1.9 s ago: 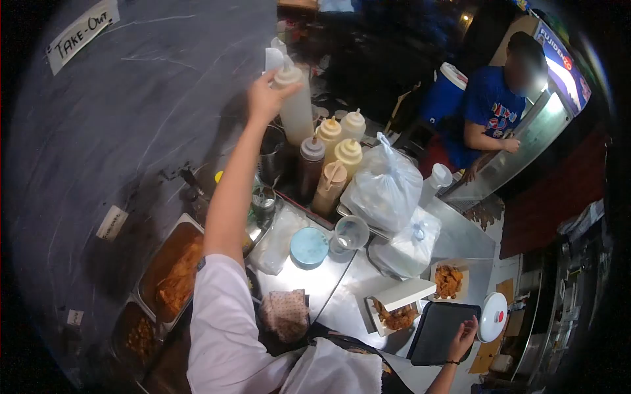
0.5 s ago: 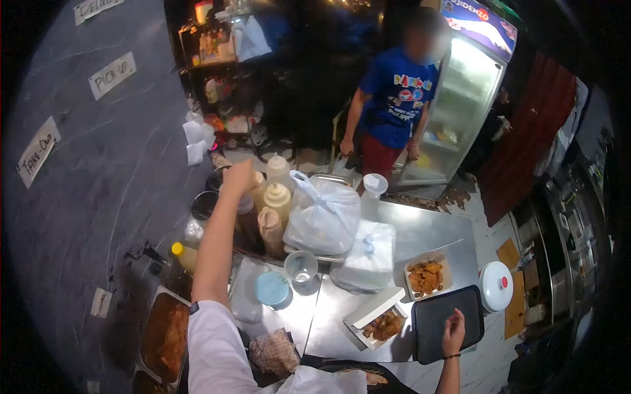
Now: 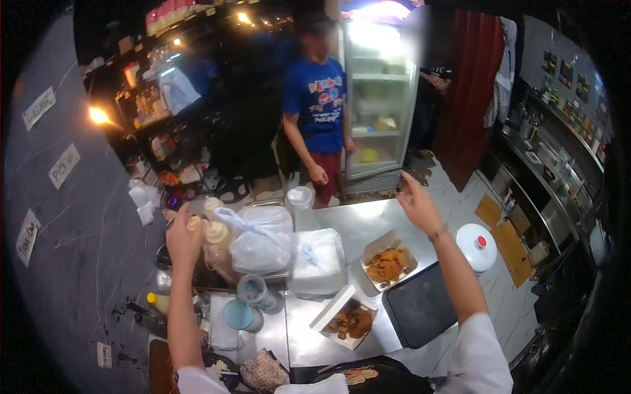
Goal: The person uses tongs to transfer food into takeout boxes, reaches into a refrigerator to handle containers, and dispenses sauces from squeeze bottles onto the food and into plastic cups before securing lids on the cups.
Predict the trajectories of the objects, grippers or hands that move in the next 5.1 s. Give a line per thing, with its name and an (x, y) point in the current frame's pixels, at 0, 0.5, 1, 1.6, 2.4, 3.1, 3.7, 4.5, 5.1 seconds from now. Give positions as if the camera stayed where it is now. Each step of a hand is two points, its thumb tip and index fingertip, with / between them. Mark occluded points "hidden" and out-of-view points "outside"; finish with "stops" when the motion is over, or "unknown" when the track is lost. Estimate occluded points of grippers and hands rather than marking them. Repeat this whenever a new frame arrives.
black serving tray: (424, 305) (424, 305) (429, 300) (471, 288) (436, 249) stops
left hand: (203, 222)/(189, 204) (327, 372)/(327, 369) (351, 383)/(345, 378) (349, 376)/(342, 376) (324, 370)/(322, 372) (317, 340)/(314, 344) (316, 341)/(312, 342) (320, 340)/(316, 341) (322, 340)/(317, 342)
right hand: (403, 196)/(407, 172) (417, 156)/(419, 133) (469, 273)/(473, 268) (507, 283)/(509, 279) (449, 279)/(453, 279) (446, 295)/(446, 298) stops

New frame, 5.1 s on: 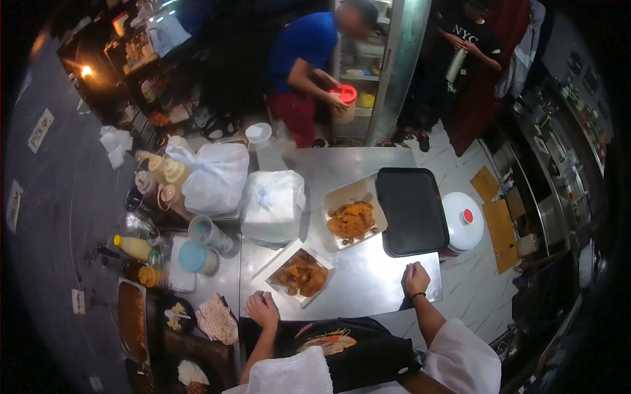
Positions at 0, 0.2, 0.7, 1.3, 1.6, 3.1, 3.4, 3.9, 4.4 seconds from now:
glass refrigerator door: (399, 69) (399, 69) (399, 69) (399, 69) (399, 69) (399, 69) (385, 30) (444, 32) (458, 53)
left hand: (269, 293)/(265, 294) (270, 294)/(265, 296) (267, 295)/(262, 295) (455, 326)/(459, 320) (497, 309)/(500, 300) (408, 54)/(388, 57) (366, 43)/(360, 45) (444, 88)/(447, 91) (452, 140)/(444, 146)
right hand: (413, 265)/(415, 269) (413, 265)/(415, 270) (429, 297)/(428, 300) (458, 354)/(458, 358) (495, 341)/(492, 344) (483, 142)/(483, 144) (484, 175)/(482, 175) (470, 129)/(468, 132) (488, 104)/(482, 105)

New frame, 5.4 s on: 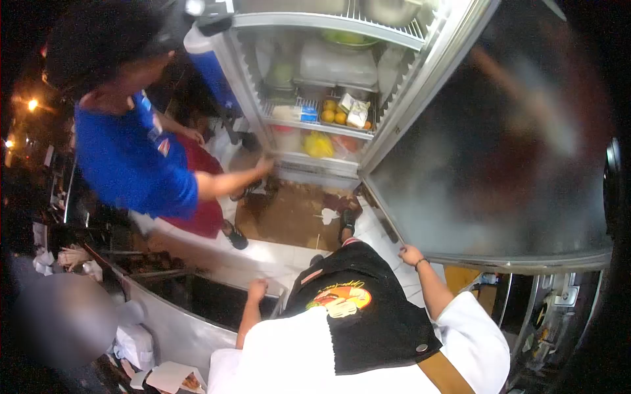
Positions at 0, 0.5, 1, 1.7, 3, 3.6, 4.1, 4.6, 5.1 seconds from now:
glass refrigerator door: (498, 148) (507, 132) stops
round steel pot with lid: (391, 10) (391, 10) outside outside (401, 2) (401, 2) (401, 2) hidden hidden
left hand: (270, 280)/(269, 283) (286, 200)/(277, 194) outside outside (288, 238)/(289, 237) (283, 255)/(293, 258) (280, 280)/(280, 284) (281, 266)/(281, 270) (241, 264)/(241, 267)
right hand: (398, 254)/(401, 249) (392, 61)/(398, 43) outside/(406, 4) (421, 1)/(408, 4) (344, 205)/(342, 201) (331, 207)/(333, 203) (342, 215)/(344, 214) (362, 233)/(367, 229) (310, 207)/(312, 204)

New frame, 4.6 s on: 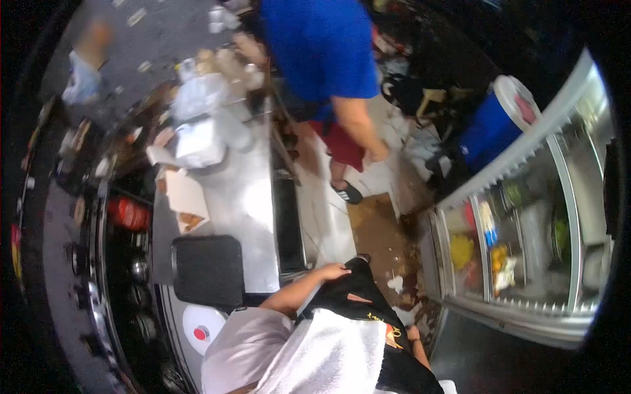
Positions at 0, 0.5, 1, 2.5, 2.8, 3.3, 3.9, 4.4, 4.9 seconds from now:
translucent squeeze bottle of amber sauce: hidden (231, 68) (231, 68) (160, 109) (159, 161) (159, 179) (149, 178) (144, 163) (145, 158)
white takeout box of fried chicken: (187, 202) (187, 202) (187, 202) (191, 210) (193, 210) (196, 212) stops
left hand: (354, 272)/(347, 272) (339, 232)/(333, 231) (292, 121)/(292, 121) (195, 199)/(195, 202) (206, 197)/(198, 196) (214, 198)/(203, 196) stops
right hand: (400, 327)/(403, 329) (410, 273)/(413, 273) (335, 140)/(338, 141) (170, 103)/(149, 110) (168, 155)/(153, 172) (167, 178)/(160, 196) (158, 183)/(154, 191) (155, 170)/(153, 175) (155, 166)/(153, 168)

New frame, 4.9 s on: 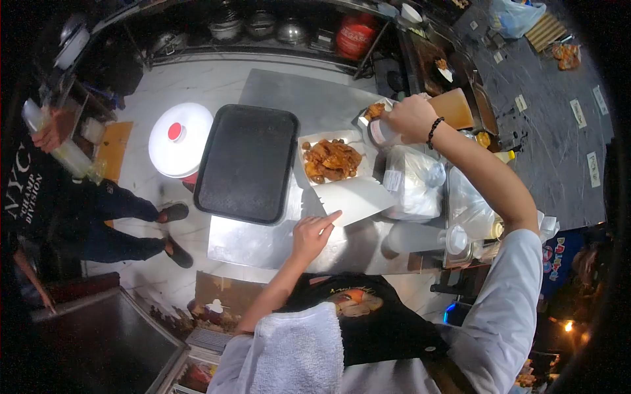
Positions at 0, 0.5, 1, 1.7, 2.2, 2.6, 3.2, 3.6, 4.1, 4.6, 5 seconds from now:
translucent squeeze bottle of amber sauce: (422, 118) (409, 128) (387, 119) (444, 117) (449, 92) (432, 91) (446, 88) (454, 91) (465, 115) (493, 139) (544, 253)
white takeout box of fried chicken: (375, 113) (375, 113) (375, 113) (375, 113) (387, 126) (388, 127) (388, 125) (388, 124) (388, 124) (392, 115) (392, 115)
left hand: (331, 226)/(340, 213) (330, 225)/(340, 213) (331, 227)/(342, 214) (379, 151)/(376, 141) (431, 166)/(421, 139) (430, 164)/(421, 138) (432, 164)/(420, 140) (432, 167)/(423, 142) (432, 162)/(419, 135) (424, 156)/(411, 133) (354, 165)/(349, 149)
right hand: (405, 133)/(403, 126) (392, 145)/(387, 138) (370, 135)/(365, 131) (448, 138)/(439, 97) (440, 99)/(425, 84) (420, 98)/(412, 90) (433, 97)/(432, 96) (441, 95)/(437, 91) (460, 123)/(452, 95) (491, 140)/(509, 122) (539, 249)/(553, 255)

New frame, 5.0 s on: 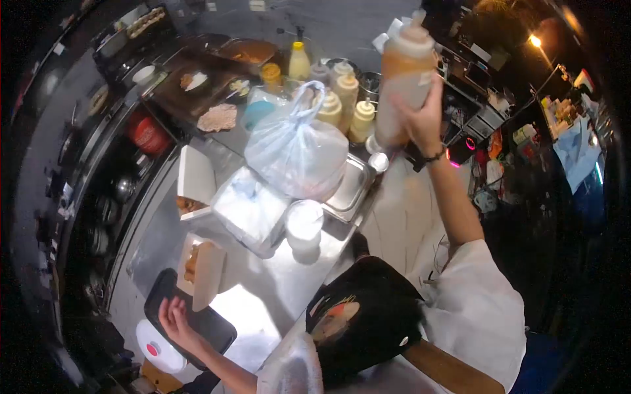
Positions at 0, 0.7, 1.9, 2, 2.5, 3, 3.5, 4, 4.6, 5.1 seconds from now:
translucent squeeze bottle of amber sauce: (404, 87) (357, 127) (357, 127) (357, 127) (357, 127) (357, 127) (357, 127) (357, 127) (357, 127) hidden
stack of clear plastic sauce cups: hidden (380, 162) (381, 159) (389, 153) (406, 150) (369, 164) (381, 168) stops
clear sauce cup with hinged lid: hidden hidden hidden hidden (396, 177) (390, 219) (387, 235) (388, 228) (376, 212) (395, 189)
large squeeze bottle of pale yellow sauce: (327, 110) (327, 110) (327, 110) (327, 110) (327, 110) (327, 110) (327, 110) (324, 107) (374, 32) (411, 95)
left hand: (174, 308)/(167, 299) (378, 217)/(370, 211) (400, 189)/(392, 186) (402, 182)/(393, 178) (384, 182)/(387, 182) (381, 214)/(382, 221) (394, 232)/(372, 229) (397, 232)/(372, 219) (398, 215)/(357, 202) (412, 198)/(365, 177)
right hand: (389, 98)/(420, 68) (388, 161)/(381, 146) (392, 161)/(384, 141) (402, 154)/(392, 138) (416, 153)/(407, 135) (380, 162)/(367, 157) (403, 124)/(393, 111) (332, 114)/(322, 101) (382, 57)/(377, 11) (423, 95)/(406, 89)

